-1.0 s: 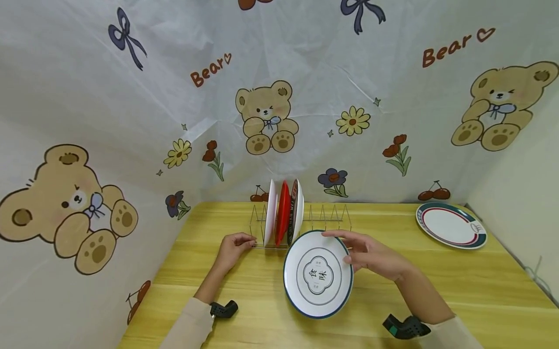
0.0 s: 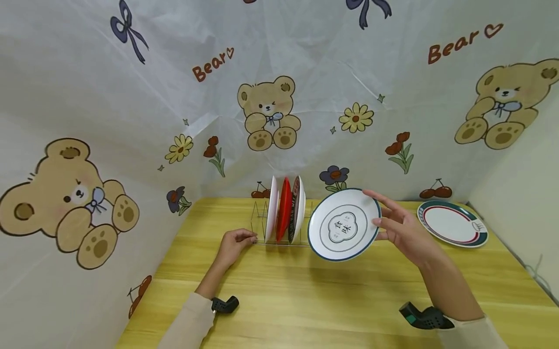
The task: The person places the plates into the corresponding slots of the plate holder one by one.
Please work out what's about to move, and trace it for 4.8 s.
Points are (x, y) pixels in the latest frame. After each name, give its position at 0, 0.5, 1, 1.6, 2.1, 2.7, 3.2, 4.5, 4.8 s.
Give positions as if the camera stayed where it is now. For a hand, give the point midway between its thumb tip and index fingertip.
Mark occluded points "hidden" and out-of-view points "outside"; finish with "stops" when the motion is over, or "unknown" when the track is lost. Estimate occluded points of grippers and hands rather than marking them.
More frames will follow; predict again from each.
white plate with thin blue rim: (344, 225) (336, 209) (323, 205) (312, 211) stops
right hand: (372, 206) (357, 190) (337, 186) (319, 192) (316, 191) (330, 191) (379, 190) (492, 212) (505, 225)

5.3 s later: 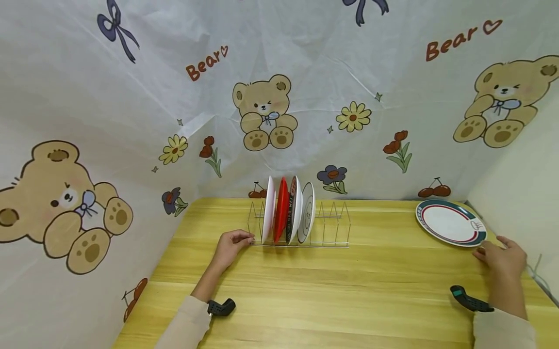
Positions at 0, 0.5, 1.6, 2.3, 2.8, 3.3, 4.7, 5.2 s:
white plate with teal and red rim: (450, 223) (450, 224) (450, 225) (436, 216) (429, 204) (421, 199) (374, 200) (354, 205)

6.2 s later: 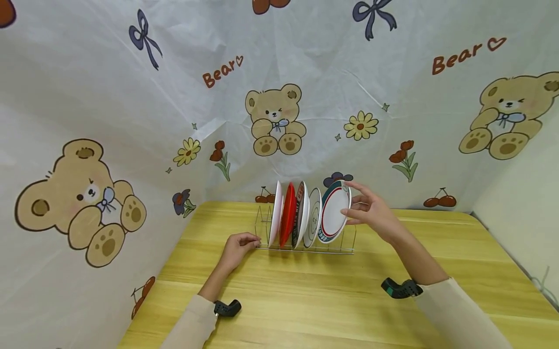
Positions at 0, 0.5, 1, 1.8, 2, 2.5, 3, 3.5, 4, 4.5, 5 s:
white plate with thin blue rim: (313, 217) (313, 217) (313, 217) (313, 217) (313, 217) (320, 216) (320, 216) (320, 217) (324, 215) (326, 214) (328, 212)
white plate with teal and red rim: (335, 211) (328, 217) (325, 219) (328, 217) (328, 217) (333, 214) (334, 214) (333, 214) (335, 212) (336, 207) (337, 205)
metal wire plate rack: (306, 231) (306, 231) (306, 231) (306, 231) (306, 230) (309, 232) (309, 232) (309, 234) (309, 236) (308, 241) (309, 242)
left hand: (263, 243) (262, 243) (263, 243) (263, 243) (263, 244) (269, 252) (253, 232) (262, 227) (262, 235) (264, 251) (261, 229)
right hand: (347, 198) (336, 203) (334, 205) (358, 222) (357, 222) (362, 216) (364, 212) (344, 217) (346, 212) (351, 207) (361, 214)

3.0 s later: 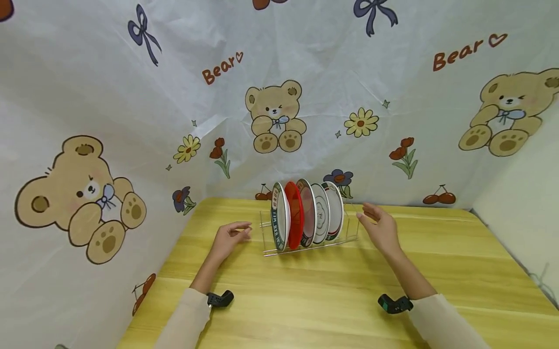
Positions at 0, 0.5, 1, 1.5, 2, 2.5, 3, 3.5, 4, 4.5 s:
white plate with thin blue rim: (321, 213) (320, 214) (324, 212) (326, 211) (328, 209) (328, 209) (327, 208) (322, 196) (321, 196) (319, 193)
white plate with teal and red rim: (334, 211) (333, 211) (335, 210) (336, 205) (337, 202) (337, 202) (334, 200) (325, 190) (325, 189) (320, 186)
metal wire plate rack: (309, 230) (309, 231) (309, 234) (308, 238) (309, 239) (309, 239) (309, 240) (308, 241) (309, 241) (313, 243)
left hand: (253, 229) (263, 225) (262, 233) (265, 248) (261, 226) (269, 203) (270, 208) (271, 217) (270, 212) (277, 222)
right hand: (364, 209) (344, 214) (346, 210) (351, 205) (361, 211) (345, 230) (345, 228) (351, 222) (349, 235) (357, 231)

